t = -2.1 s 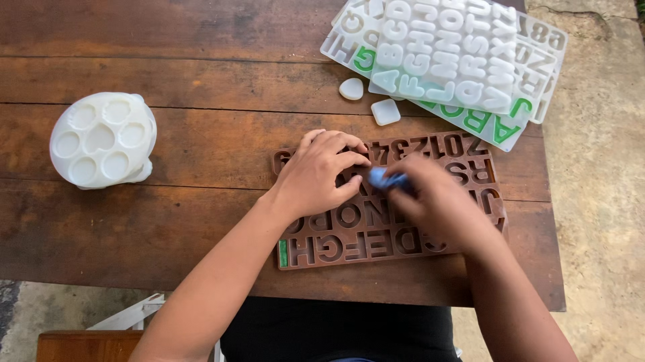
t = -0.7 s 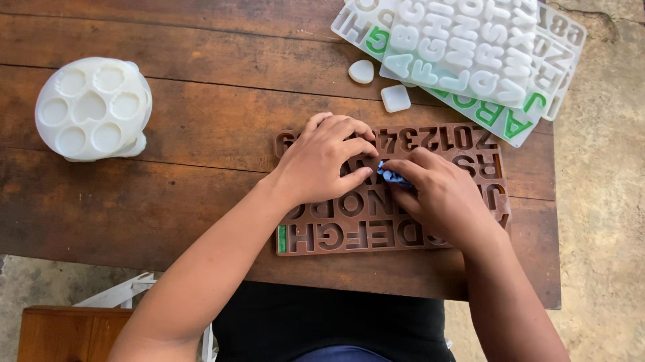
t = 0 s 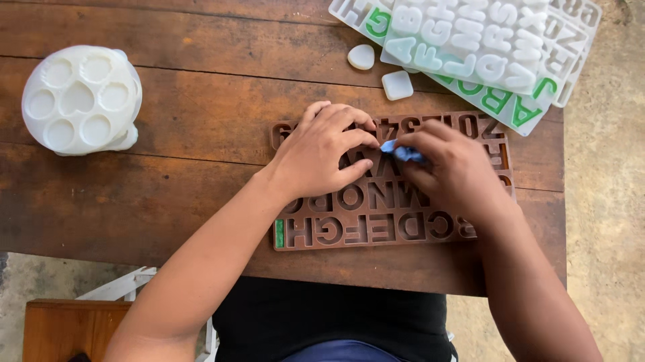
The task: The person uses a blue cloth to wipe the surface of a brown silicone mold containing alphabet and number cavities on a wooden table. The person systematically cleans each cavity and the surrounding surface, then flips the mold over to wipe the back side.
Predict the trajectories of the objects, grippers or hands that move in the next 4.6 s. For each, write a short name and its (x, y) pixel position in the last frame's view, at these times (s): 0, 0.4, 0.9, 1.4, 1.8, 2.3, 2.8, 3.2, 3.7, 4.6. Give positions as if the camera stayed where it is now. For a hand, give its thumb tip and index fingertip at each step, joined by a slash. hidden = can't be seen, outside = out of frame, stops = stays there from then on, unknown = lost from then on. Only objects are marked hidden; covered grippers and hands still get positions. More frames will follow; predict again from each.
blue cloth: (401, 152) (389, 162) (390, 167) (393, 174) (392, 171) (411, 156) (397, 168) (405, 167) (409, 180) (408, 180)
left hand: (370, 164)/(368, 147) (369, 165)/(367, 147) (369, 164)/(367, 145) (370, 157)/(369, 145) (368, 157)/(367, 145) (368, 157)/(369, 147) (366, 158)/(367, 147) (364, 159)/(366, 146) (363, 158)/(365, 146) (385, 191)/(387, 154)
right hand: (404, 165)/(396, 146) (391, 177)/(388, 158) (393, 181)/(389, 157) (393, 183)/(389, 166) (392, 180)/(389, 160) (409, 167)/(402, 145) (391, 180)/(395, 163) (398, 176)/(403, 168) (404, 193)/(406, 175) (421, 180)/(409, 171)

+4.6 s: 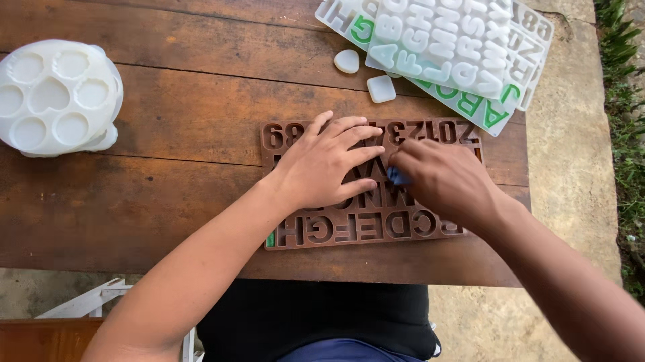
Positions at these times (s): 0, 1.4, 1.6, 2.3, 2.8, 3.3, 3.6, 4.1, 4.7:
blue cloth: (396, 176) (408, 166) (401, 153) (415, 153) (433, 146) (401, 161) (416, 160) (410, 162) (415, 151)
right hand: (408, 176)/(397, 168) (417, 181)/(415, 162) (409, 169)/(414, 151) (413, 175)/(420, 159) (432, 163)/(435, 159) (405, 178)/(408, 163) (415, 184)/(412, 173) (408, 180)/(414, 172) (416, 173)/(420, 167)

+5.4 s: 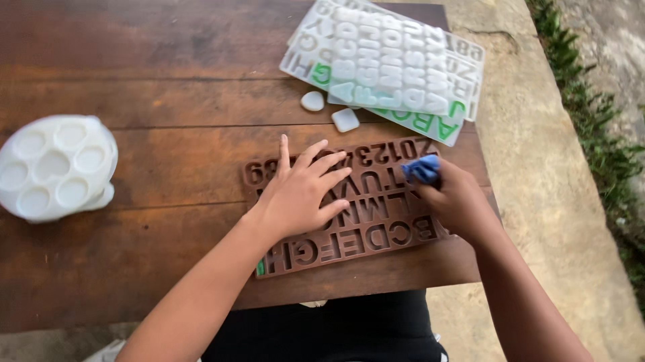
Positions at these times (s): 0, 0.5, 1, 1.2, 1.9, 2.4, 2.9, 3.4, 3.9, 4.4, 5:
blue cloth: (422, 170) (383, 174) (414, 168) (399, 168) (392, 196) (403, 180) (390, 191) (386, 195) (392, 195) (412, 182) (414, 124)
brown silicone alphabet mold: (348, 206) (348, 206) (348, 206) (348, 206) (348, 206) (348, 206) (348, 206) (348, 206) (348, 206) (348, 206) (324, 201)
left hand: (347, 206)/(345, 173) (371, 219)/(371, 181) (369, 219)/(370, 183) (369, 220)/(371, 184) (370, 221)/(371, 184) (366, 220)/(368, 186) (368, 221)/(367, 186) (370, 221)/(371, 184) (368, 221)/(371, 186) (368, 219)/(373, 183) (326, 215)/(340, 181)
right hand: (410, 186)/(413, 175) (395, 190)/(396, 179) (412, 190)/(413, 183) (405, 186)/(402, 175) (406, 206)/(403, 195) (412, 191)/(411, 183) (403, 198)/(400, 188) (400, 204)/(396, 191) (405, 207)/(400, 193) (422, 197)/(419, 186) (408, 135)/(399, 117)

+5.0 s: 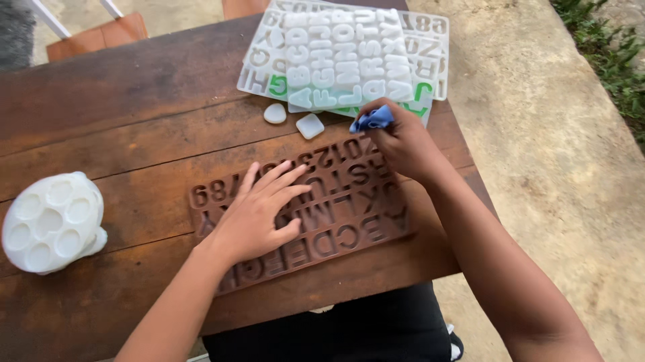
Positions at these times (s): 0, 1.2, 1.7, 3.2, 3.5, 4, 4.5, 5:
blue cloth: (373, 120) (347, 170) (346, 170) (344, 172) (341, 178) (342, 178) (347, 182) (350, 180)
brown silicone alphabet mold: (300, 211) (273, 213) stops
left hand: (300, 226)/(309, 190) (298, 162)/(294, 150) (296, 163)/(295, 151) (317, 184)/(313, 168) stops
right hand: (369, 132)/(356, 116) (355, 180)/(342, 157) (347, 180)/(339, 160) (345, 181)/(345, 165) (342, 185)/(339, 169) (344, 184)/(333, 178) (343, 186)/(334, 182) (356, 188)/(351, 182)

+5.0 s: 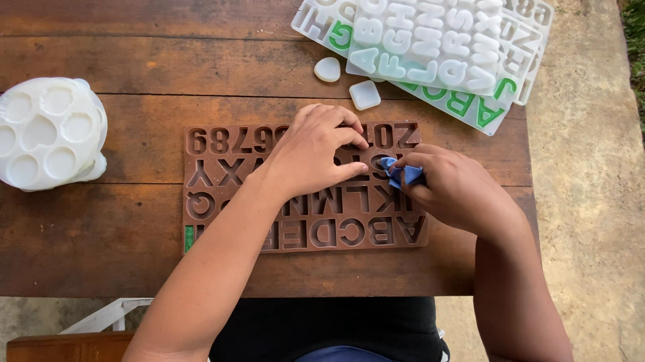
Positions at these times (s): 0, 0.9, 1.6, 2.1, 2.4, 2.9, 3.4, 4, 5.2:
blue cloth: (400, 172) (391, 182) (392, 183) (378, 177) (391, 178) (399, 174) (417, 151) (408, 164) (408, 174)
right hand: (405, 183)/(399, 173) (393, 185)/(382, 178) (397, 187)/(398, 172) (381, 186)/(386, 168) (406, 191)/(406, 169) (408, 185)/(405, 160) (415, 151)/(415, 139) (419, 173)/(408, 159) (434, 190)/(413, 178)

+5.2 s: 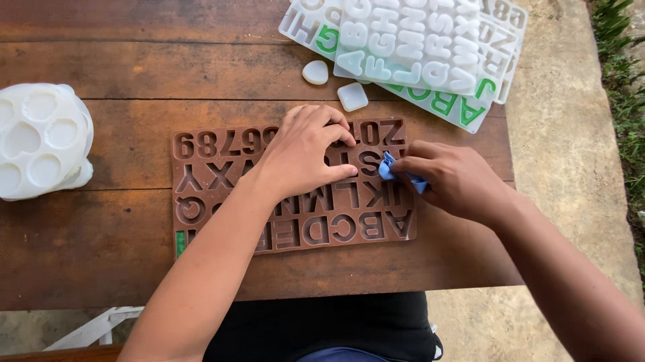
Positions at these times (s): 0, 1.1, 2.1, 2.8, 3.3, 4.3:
blue cloth: (397, 171) (405, 159) (398, 177) (400, 162) (384, 187) (258, 201)
left hand: (350, 171)/(345, 150) (371, 191)/(377, 154) (374, 191)/(378, 151) (375, 172)/(374, 154) (355, 142)/(363, 136) (213, 212)/(199, 199)
right hand: (422, 185)/(402, 174) (409, 165)/(410, 155) (396, 180)/(398, 170) (402, 165)/(403, 149) (388, 190)/(383, 172) (267, 207)/(257, 195)

